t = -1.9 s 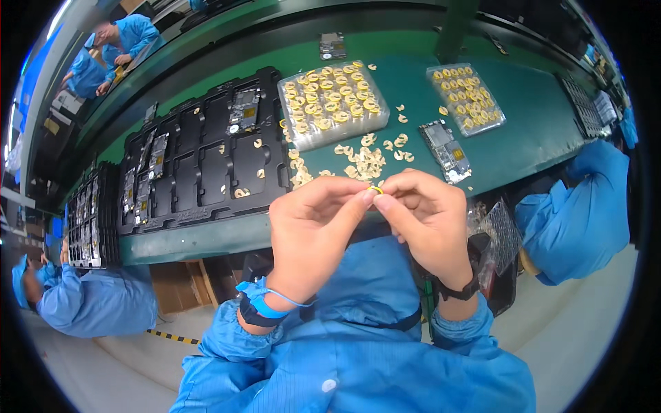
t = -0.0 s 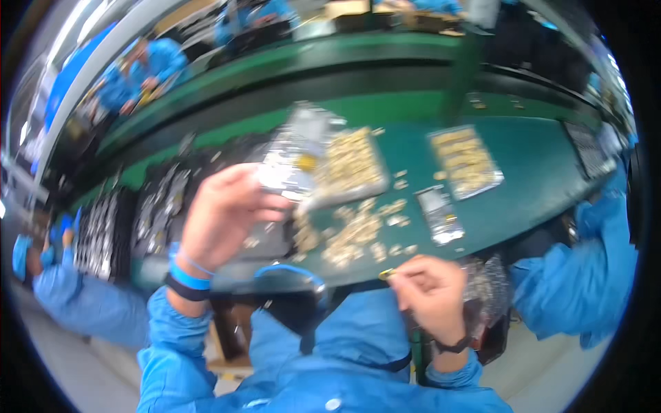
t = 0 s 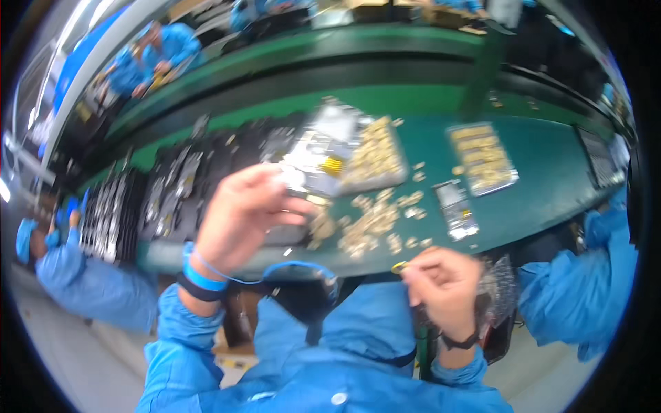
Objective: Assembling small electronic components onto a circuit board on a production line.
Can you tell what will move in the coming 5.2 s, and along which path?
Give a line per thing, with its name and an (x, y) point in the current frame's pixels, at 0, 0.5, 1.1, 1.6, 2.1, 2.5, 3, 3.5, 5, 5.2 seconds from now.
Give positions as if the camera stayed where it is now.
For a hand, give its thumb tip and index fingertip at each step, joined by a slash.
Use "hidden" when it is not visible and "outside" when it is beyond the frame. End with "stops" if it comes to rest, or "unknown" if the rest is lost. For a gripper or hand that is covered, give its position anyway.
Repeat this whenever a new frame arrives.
black circuit board: (322, 153) (303, 239) (289, 245) (288, 244) (286, 243) (292, 242) (300, 247) (302, 231) (372, 94) (372, 94)
yellow-rimmed coin battery: (400, 266) (279, 279) (272, 279) (267, 277) (265, 278) (271, 278) (277, 283) (280, 262) (360, 102) (360, 102)
yellow-rimmed coin battery: hidden hidden hidden hidden hidden hidden hidden hidden (362, 126) (319, 207)
left hand: (277, 181)/(292, 171) (295, 273)/(312, 254) (290, 281)/(303, 262) (293, 283)/(299, 262) (290, 278)/(297, 260) (296, 281)/(301, 263) (301, 286)/(303, 265) (304, 262)/(305, 250) (264, 247)/(269, 241) (287, 250)/(300, 236)
right hand: (403, 273)/(403, 269) (319, 277)/(319, 273) (310, 281)/(314, 279) (307, 281)/(311, 277) (317, 285)/(302, 269) (320, 286)/(307, 273) (323, 288)/(312, 277) (337, 258)/(342, 235) (366, 127)/(364, 125) (332, 212)/(324, 197)

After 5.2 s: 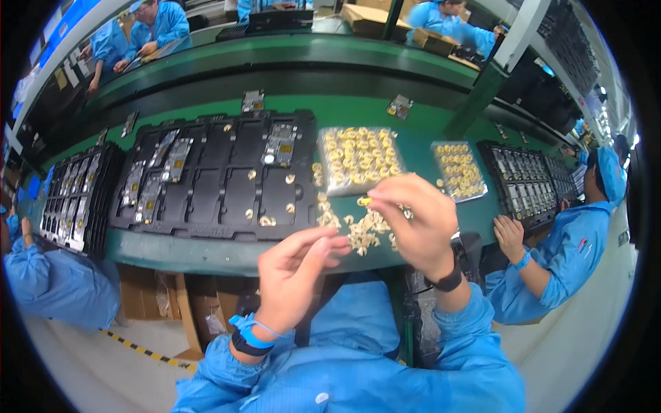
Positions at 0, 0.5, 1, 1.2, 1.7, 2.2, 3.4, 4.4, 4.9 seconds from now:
black circuit board: (253, 101) (253, 101) (253, 101) (253, 101) (253, 101) (253, 101) (253, 101) (318, 100) (308, 123)
yellow-rimmed coin battery: (365, 201) (350, 255) (341, 253) (339, 255) (332, 250) (336, 252) (361, 249) (386, 223) (393, 215)
left hand: (322, 242)/(330, 230) (341, 263)/(347, 243) (339, 261)/(345, 246) (334, 258)/(344, 246) (323, 250)/(334, 239) (324, 248)/(339, 245) (339, 296)/(349, 281) (310, 98)/(293, 92) (319, 96)/(310, 90)
right hand: (375, 207)/(373, 192) (364, 260)/(366, 242) (355, 259)/(354, 243) (354, 266)/(351, 247) (362, 282)/(359, 269) (374, 244)/(368, 231) (372, 260)/(374, 253) (401, 214)/(401, 217) (396, 216)/(396, 218)

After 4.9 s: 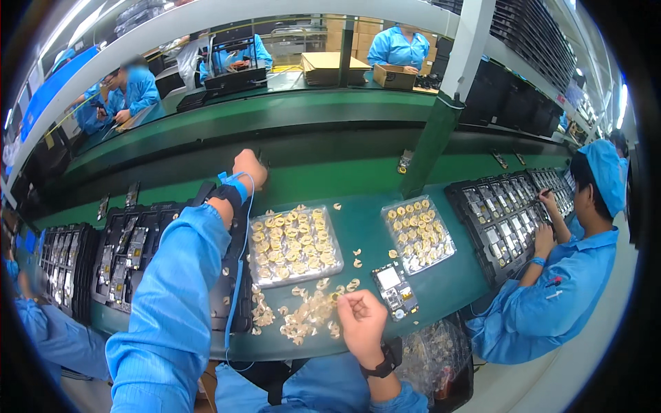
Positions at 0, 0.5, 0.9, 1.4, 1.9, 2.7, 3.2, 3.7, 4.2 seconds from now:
black circuit board: (238, 212) (200, 279) (216, 324) (220, 327) (220, 327) (224, 327) (226, 328) (224, 327) (225, 335)
yellow-rimmed coin battery: (337, 297) (342, 297) (249, 362) (232, 356) (236, 354) (237, 347) (242, 352) (246, 357) (246, 367)
left hand: (264, 172)/(255, 165) (181, 295)/(190, 262) (222, 352)/(221, 316) (226, 358)/(232, 332) (234, 364)/(231, 336) (230, 344)/(234, 327) (236, 346)/(235, 330) (237, 358)/(233, 336) (241, 375)/(233, 347)
right hand: (340, 299)/(340, 300) (348, 298)/(349, 300) (258, 364)/(257, 358) (240, 360)/(239, 356) (243, 362)/(243, 358) (270, 362)/(263, 340) (272, 355)/(265, 334) (257, 365)/(250, 349) (258, 373)/(246, 362)

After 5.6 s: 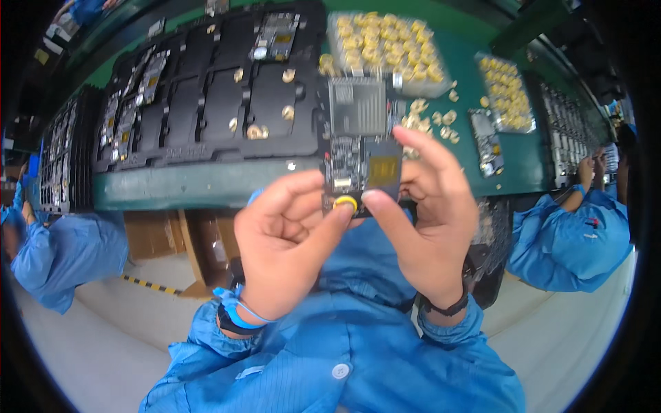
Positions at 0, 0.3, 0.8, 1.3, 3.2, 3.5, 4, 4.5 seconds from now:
black circuit board: (364, 142) (452, 17) outside outside stops
yellow-rimmed coin battery: (345, 205) (444, 63) hidden hidden hidden hidden hidden hidden
yellow-rimmed coin battery: hidden hidden hidden (363, 7) (337, 178) (353, 192) (344, 172) hidden
left hand: (341, 212)/(331, 168) (338, 181)/(332, 138) (251, 196)/(256, 185) (272, 208)/(278, 192) (317, 169)/(337, 179) (335, 179)/(354, 194) (329, 185)/(340, 175) (337, 178)/(335, 177)
right hand: (375, 202)/(401, 128) (458, 54)/(469, 14) (414, 10)/outside (377, 14)/(371, 6) (434, 149)/(435, 137) (371, 187)/(366, 167) (352, 177)/(350, 167) (359, 184)/(360, 173)

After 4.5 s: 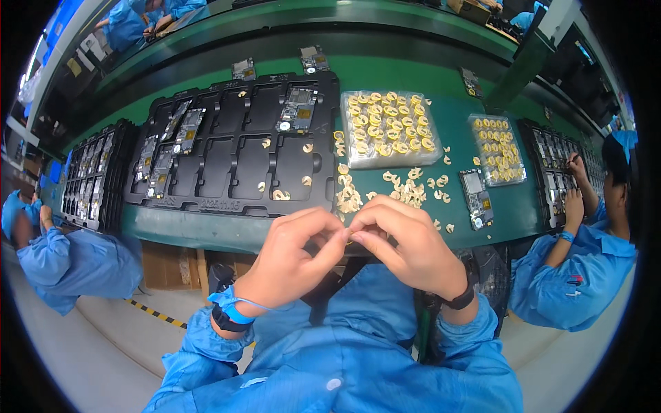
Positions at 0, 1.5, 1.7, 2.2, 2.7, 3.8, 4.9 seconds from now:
black circuit board: (314, 59) (320, 37) (307, 52) (355, 184) (355, 193) (358, 188) (354, 131)
yellow-rimmed coin battery: hidden (410, 195) (411, 201) (344, 242) (334, 249) (335, 242) (336, 172)
left hand: (343, 235)/(342, 234) (312, 44)/(313, 44) (282, 63)/(288, 56) (318, 243)/(321, 206) (316, 264)/(320, 223) (325, 255)/(321, 217) (339, 176)/(330, 146)
right hand: (360, 239)/(361, 230) (413, 205)/(417, 200) (415, 206)/(419, 203) (357, 246)/(358, 235) (346, 253)/(349, 242) (349, 247)/(354, 242) (396, 212)/(405, 190)

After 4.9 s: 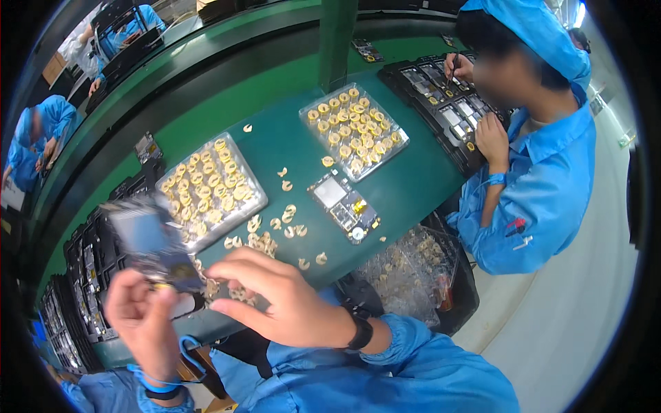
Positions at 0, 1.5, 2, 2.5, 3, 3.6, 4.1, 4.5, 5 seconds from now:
black circuit board: (153, 244) (154, 138) stops
yellow-rimmed coin battery: (162, 286) (150, 149) stops
yellow-rimmed coin battery: hidden (236, 199) (212, 253) (203, 337) (215, 337) (223, 328) (208, 319) (215, 323) (222, 317)
left hand: (163, 291)/(145, 268) (205, 375)/(207, 362) (218, 335)/(223, 318) (206, 341)/(203, 325) (217, 344)/(228, 329) (208, 331)/(232, 328) (202, 327)/(200, 310) (215, 329)/(195, 310) (212, 317)/(215, 299)
right hand: (223, 300)/(220, 275) (246, 211)/(240, 196) (222, 256)/(218, 249) (214, 336)/(195, 324) (228, 339)/(215, 337) (244, 339)/(226, 333) (261, 269)/(261, 261) (230, 319)/(220, 311) (235, 318)/(230, 311)

